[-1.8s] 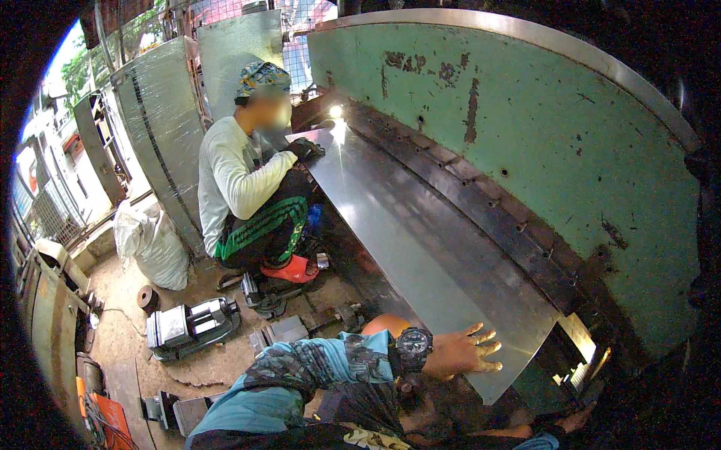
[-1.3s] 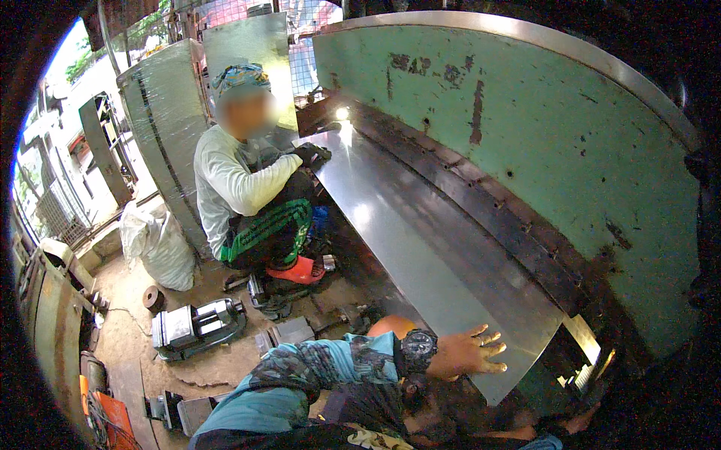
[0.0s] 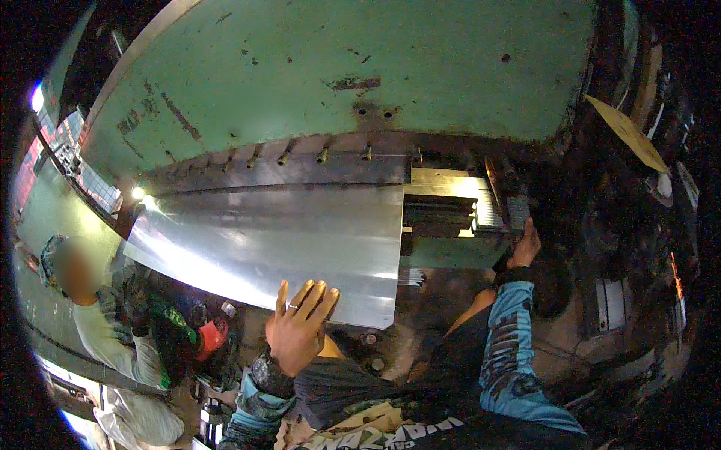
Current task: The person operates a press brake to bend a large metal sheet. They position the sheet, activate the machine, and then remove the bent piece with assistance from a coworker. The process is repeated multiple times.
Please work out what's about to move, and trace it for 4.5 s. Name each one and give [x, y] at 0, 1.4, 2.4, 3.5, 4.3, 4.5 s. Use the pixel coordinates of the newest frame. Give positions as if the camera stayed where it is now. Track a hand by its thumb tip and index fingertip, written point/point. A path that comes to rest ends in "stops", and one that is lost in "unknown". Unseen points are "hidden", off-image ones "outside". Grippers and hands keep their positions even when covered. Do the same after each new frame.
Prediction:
large steel sheet with bent edges: [282, 247] [274, 201] [263, 208] [269, 250] [275, 244] [269, 250]
left hand: [319, 322]/[335, 293] [297, 212]/[308, 194] [290, 224]/[295, 198] [323, 315]/[354, 285] [330, 322]/[366, 288] [339, 318]/[370, 288]
right hand: [527, 220]/[524, 221] [523, 222]/[523, 220] [484, 226]/[499, 222] [492, 225]/[501, 222] [496, 223]/[509, 228] [498, 223]/[493, 223]

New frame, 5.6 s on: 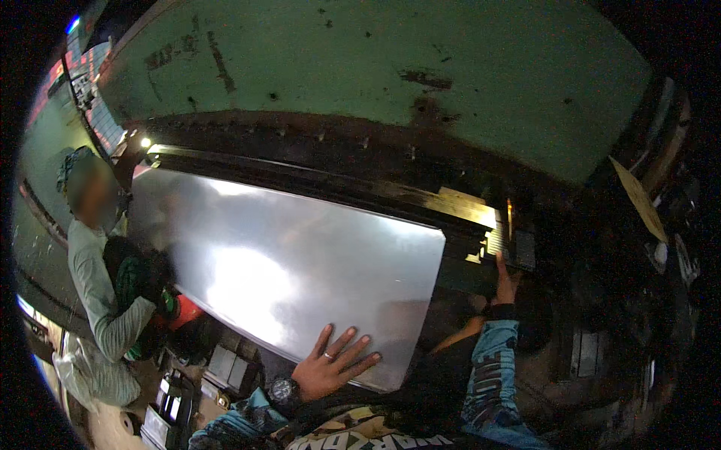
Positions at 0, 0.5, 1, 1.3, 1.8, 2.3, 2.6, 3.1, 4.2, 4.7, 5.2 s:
large steel sheet with bent edges: [287, 270] [279, 274] [276, 280] [275, 282] [258, 276] [260, 274] [258, 272] [242, 285] [247, 271] [260, 260] [269, 247]
left hand: [345, 370]/[379, 355] [339, 372]/[374, 360] [339, 376]/[376, 364] [341, 377]/[376, 365] [357, 379]/[384, 360] [361, 378]/[387, 362] [363, 379]/[386, 362] [366, 385]/[388, 369] [363, 339]/[378, 320] [363, 316]/[374, 303] [359, 285]/[372, 273]
right hand: [498, 256]/[508, 257] [500, 254]/[506, 255] [494, 254]/[515, 260] [487, 263]/[512, 254] [505, 251]/[493, 250] [507, 251]/[496, 248] [503, 254]/[499, 249] [504, 252]/[503, 247] [505, 254]/[507, 248] [507, 256]/[509, 250] [507, 262]/[515, 252]

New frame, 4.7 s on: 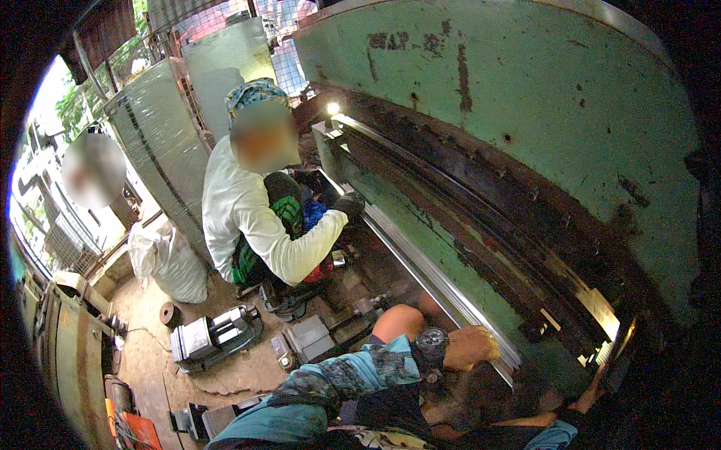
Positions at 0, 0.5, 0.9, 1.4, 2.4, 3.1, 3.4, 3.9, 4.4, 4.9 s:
large steel sheet with bent edges: [415, 270] [427, 263] [448, 282] [442, 270] [421, 271] [439, 287] [425, 289] [425, 273] [429, 288] [426, 288]
flat steel sheet with circled mark: hidden hidden hidden hidden hidden hidden hidden [441, 273] [443, 292] [437, 293]
stack of bent steel panels: [422, 265] [422, 265] [422, 265] [422, 265] [422, 265] [480, 288] [444, 280] [431, 264] [451, 280] [454, 285]
left hand: [473, 364]/[488, 358] [484, 336]/[500, 331] [476, 314]/[496, 316] [478, 310]/[498, 310] [481, 348]/[489, 347] [468, 359]/[487, 329] [477, 351]/[488, 335] [483, 336]/[495, 325] [480, 345]/[483, 329] [464, 354]/[474, 337]
right hand: [600, 371]/[603, 366] [595, 376]/[605, 370] [596, 377]/[603, 373] [595, 377]/[595, 371] [599, 379]/[606, 370] [581, 388]/[600, 374] [595, 401]/[597, 404] [584, 408]/[594, 407] [559, 411]/[565, 408] [545, 416]/[550, 412]

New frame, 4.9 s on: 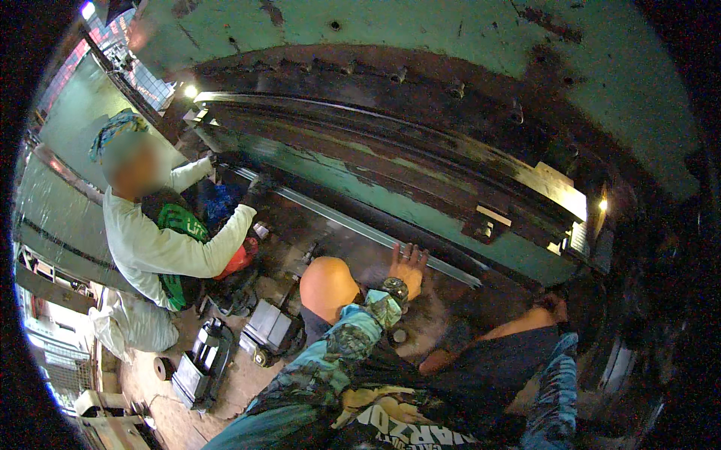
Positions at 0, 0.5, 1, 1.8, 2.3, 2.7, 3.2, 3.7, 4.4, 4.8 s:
flat steel sheet with circled mark: [372, 218] [376, 215] [376, 213] [377, 213] [376, 207] [384, 222] [362, 228] [355, 193] [346, 195] [318, 213]
stack of bent steel panels: [351, 220] [341, 225] [330, 227] [327, 233] [312, 232] [340, 230] hidden hidden hidden hidden
left hand: [420, 274]/[423, 252] [421, 279]/[425, 250] [419, 282]/[428, 248] [421, 277]/[426, 249] [423, 271]/[430, 249] [417, 276]/[421, 254] [427, 262]/[431, 242] [389, 248]/[411, 244] [365, 288]/[376, 280] [371, 304]/[384, 291]
right hand: [540, 302]/[544, 297] [547, 297]/[548, 291] [546, 301]/[552, 291] [551, 296]/[560, 291] [565, 287]/[572, 287] [546, 298]/[554, 294] [561, 294]/[569, 288] [581, 269]/[590, 263] [598, 189]/[584, 196] [570, 211]/[560, 195]

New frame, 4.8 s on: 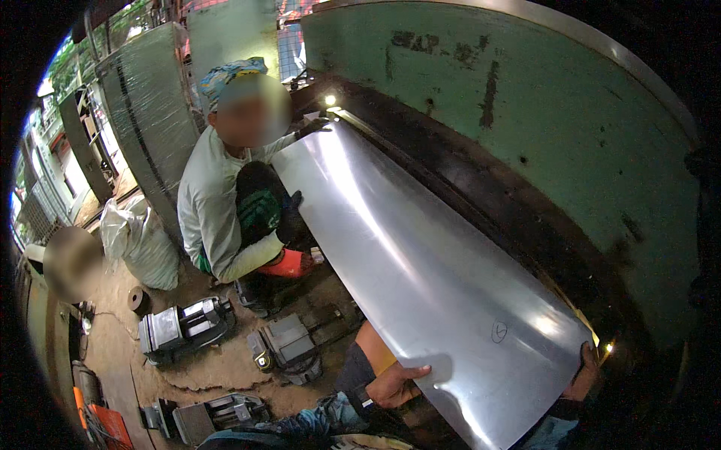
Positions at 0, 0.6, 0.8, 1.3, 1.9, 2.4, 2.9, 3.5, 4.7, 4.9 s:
flat steel sheet with circled mark: [417, 276] [459, 278] [459, 277] [465, 276] [471, 281] [450, 273] [444, 271] [466, 274] stops
left hand: [427, 364]/[435, 359] [432, 345]/[429, 317] [428, 330]/[430, 309] [459, 362]/[456, 340] [464, 377]/[463, 359] [464, 395]/[476, 376] [476, 387]/[481, 372] [469, 398]/[487, 383] [477, 391]/[475, 364] [485, 388]/[478, 364]
right hand: [587, 345]/[584, 332] [557, 335]/[554, 330] [550, 335]/[546, 332] [531, 330]/[555, 317] [573, 373]/[572, 369] [553, 374]/[543, 367] [533, 360]/[529, 359] [523, 349]/[518, 346] [583, 369]/[597, 370] [589, 367]/[596, 369]

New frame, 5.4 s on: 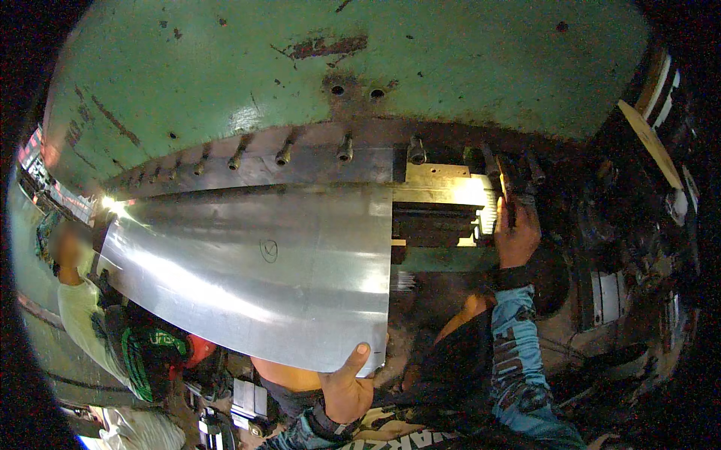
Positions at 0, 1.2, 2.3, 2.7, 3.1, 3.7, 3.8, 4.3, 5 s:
left hand: [367, 348]/[347, 322] [364, 350]/[353, 327] [362, 348]/[358, 331] [367, 355]/[347, 331] [367, 364]/[361, 345] [365, 355]/[348, 332] [365, 357]/[351, 333] [366, 357]/[342, 331] [366, 356]/[343, 329]
right hand: [504, 203]/[514, 201] [500, 208]/[511, 193] [537, 222]/[529, 223] stops

